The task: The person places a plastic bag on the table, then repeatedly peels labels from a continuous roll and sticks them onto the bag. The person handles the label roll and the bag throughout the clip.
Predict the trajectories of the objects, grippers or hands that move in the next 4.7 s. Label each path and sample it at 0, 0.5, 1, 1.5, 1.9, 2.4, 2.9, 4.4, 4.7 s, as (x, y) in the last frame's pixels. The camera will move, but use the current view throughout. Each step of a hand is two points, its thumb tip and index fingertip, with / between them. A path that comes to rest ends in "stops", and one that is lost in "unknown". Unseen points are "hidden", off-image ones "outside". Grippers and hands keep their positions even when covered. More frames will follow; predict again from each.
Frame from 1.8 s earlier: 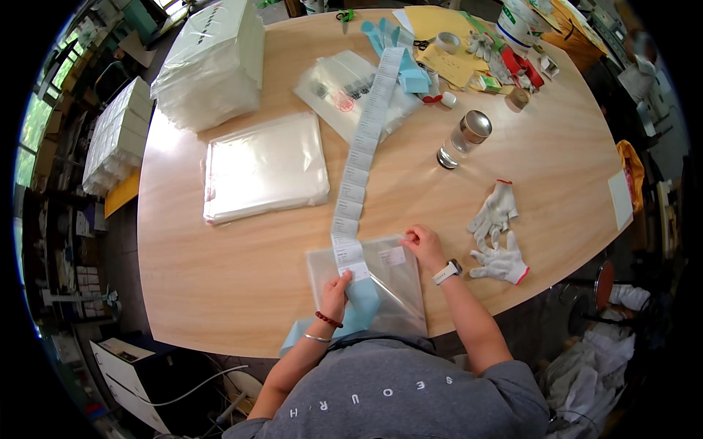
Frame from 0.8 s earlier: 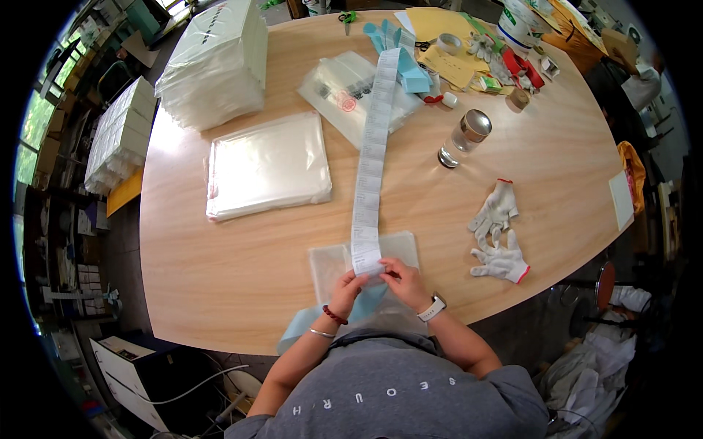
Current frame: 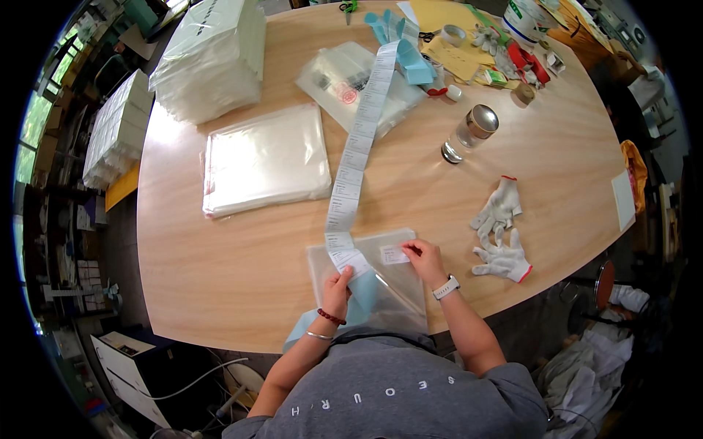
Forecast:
long strip of white labels on blue backing: (346, 195) (345, 195) (348, 192) (365, 193) (355, 196) (351, 198) stops
small white label: hidden hidden hidden hidden (370, 295) (394, 253) (393, 252) hidden hidden
left hand: (348, 267)/(357, 270) (347, 269)/(356, 269) (346, 269)/(355, 268) (365, 274)/(371, 271) (349, 261)/(357, 267) (346, 266)/(352, 277) (345, 268)/(348, 281) (350, 264)/(356, 274) (349, 270)/(354, 279)
right hand: (405, 248)/(404, 247) (403, 238)/(410, 231) (409, 238)/(412, 234) (381, 273)/(381, 262) (387, 304)/(382, 299) (405, 247)/(405, 244) (405, 239)/(409, 232) (404, 276)/(402, 272) (405, 246)/(405, 244)

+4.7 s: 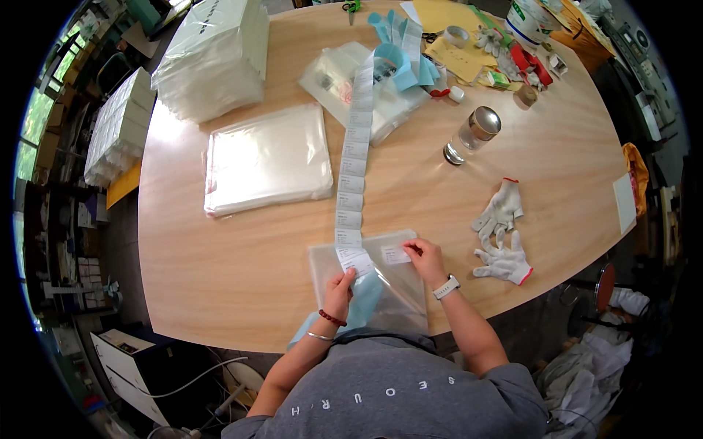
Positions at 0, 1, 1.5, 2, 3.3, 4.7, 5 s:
small white label: hidden hidden hidden (396, 278) (395, 253) hidden hidden
small white label: hidden hidden hidden hidden hidden (370, 299) (399, 255)
left hand: (350, 270)/(355, 280) (349, 268)/(356, 272) (361, 269)/(369, 270) (351, 266)/(361, 270) (352, 270)/(359, 278) (352, 264)/(361, 268) (352, 267)/(360, 268)
right hand: (406, 247)/(406, 245) (399, 265)/(401, 263) (383, 278)/(381, 268) (407, 277)/(406, 273) (408, 238)/(412, 236) (393, 300)/(387, 296) (411, 248)/(410, 246)

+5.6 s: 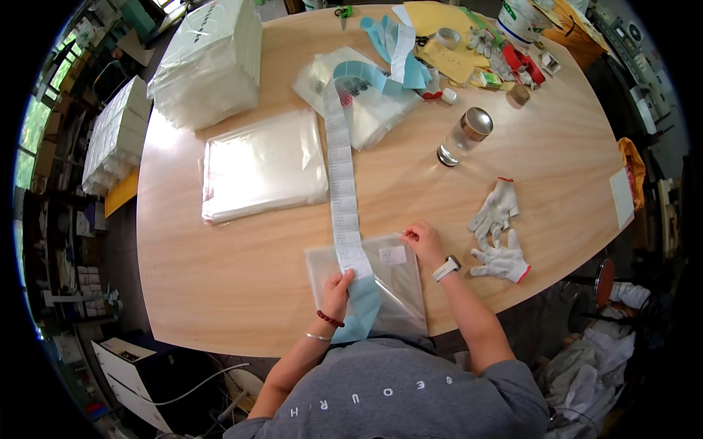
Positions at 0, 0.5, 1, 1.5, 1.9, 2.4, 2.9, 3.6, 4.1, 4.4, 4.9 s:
small white label: hidden hidden hidden hidden hidden hidden hidden hidden (370, 302) (395, 258) (389, 255)
right hand: (402, 241)/(407, 235) (393, 265)/(396, 264) (379, 282)/(378, 269) (408, 265)/(407, 260) (401, 250)/(402, 247) (400, 240)/(407, 236) (402, 243)/(410, 241) (377, 279)/(377, 266) (392, 300)/(389, 295) (406, 253)/(406, 250) (402, 241)/(407, 233)

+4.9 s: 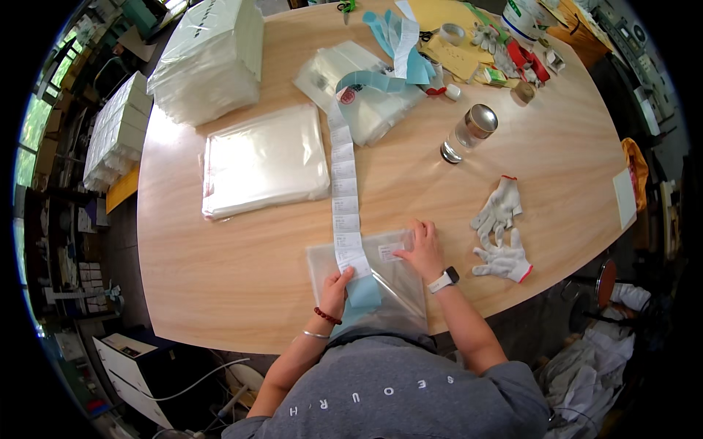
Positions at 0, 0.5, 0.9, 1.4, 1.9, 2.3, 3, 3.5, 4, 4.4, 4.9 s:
small white label: hidden hidden hidden hidden hidden hidden hidden hidden (367, 302) (397, 253) (394, 252)
left hand: (349, 268)/(357, 271) (349, 267)/(357, 268) (351, 267)/(362, 266) (360, 269)/(366, 268) (351, 268)/(359, 268) (352, 270)/(359, 269) (348, 271)/(357, 271) (364, 275)/(370, 270) (352, 265)/(362, 266) (350, 270)/(358, 271) (350, 271)/(357, 272)
right hand: (404, 238)/(410, 230) (407, 238)/(412, 235) (380, 282)/(378, 280) (384, 281)/(383, 273) (413, 251)/(414, 249) (401, 249)/(404, 243) (405, 245)/(407, 239) (382, 274)/(380, 266) (388, 305)/(385, 300) (408, 247)/(408, 245) (404, 236)/(410, 232)

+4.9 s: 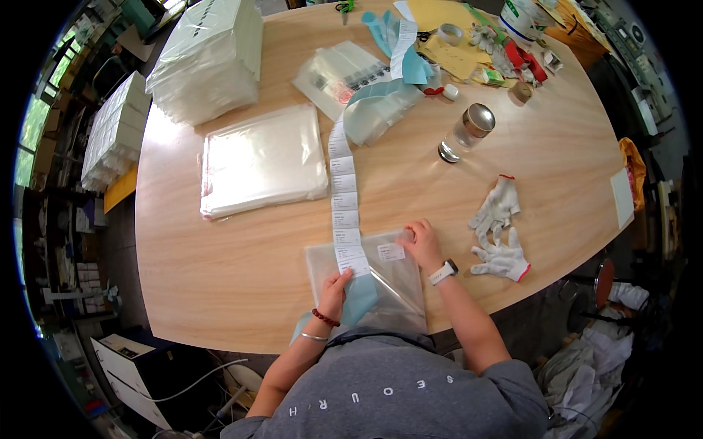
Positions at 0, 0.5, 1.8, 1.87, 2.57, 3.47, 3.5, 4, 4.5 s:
long strip of white labels on blue backing: (345, 198) (343, 194) (339, 198) (342, 197) (344, 197) (370, 195) (370, 196) (347, 199) (346, 199)
small white label: hidden hidden (390, 274) (396, 259) (392, 252) hidden hidden hidden hidden
small white label: hidden hidden hidden hidden hidden hidden hidden (367, 305) (393, 253)
left hand: (347, 270)/(355, 272) (347, 270)/(355, 271) (344, 266)/(352, 267) (344, 267)/(352, 268) (345, 267)/(353, 272) (364, 274)/(372, 270) (364, 273)/(371, 270) (347, 266)/(356, 266) (346, 268)/(352, 273)
right hand: (401, 236)/(407, 231) (405, 238)/(407, 234) (403, 266)/(401, 261) (406, 255)/(405, 251) (401, 238)/(408, 230) (383, 276)/(381, 269) (381, 277)/(380, 267) (389, 304)/(382, 303) (403, 246)/(403, 242)

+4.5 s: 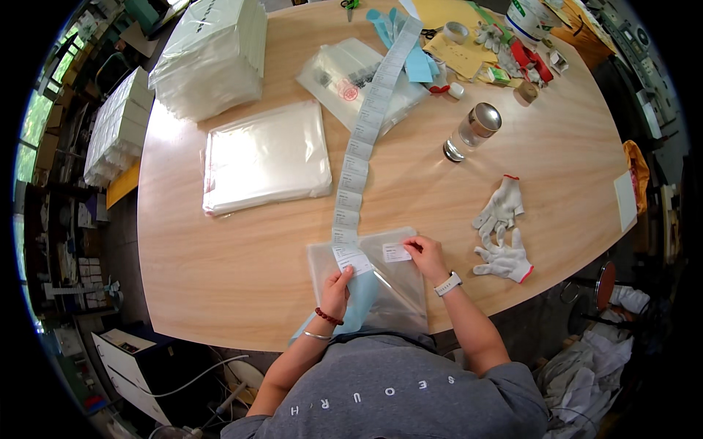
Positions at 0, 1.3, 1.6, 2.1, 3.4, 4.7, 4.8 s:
small white label: hidden hidden hidden (375, 294) (396, 252) hidden hidden
right hand: (406, 245)/(406, 242) (381, 284)/(380, 280) (380, 276)/(380, 264) (394, 290)/(389, 285) (407, 239)/(412, 236) (383, 283)/(379, 272) (388, 299)/(381, 293)

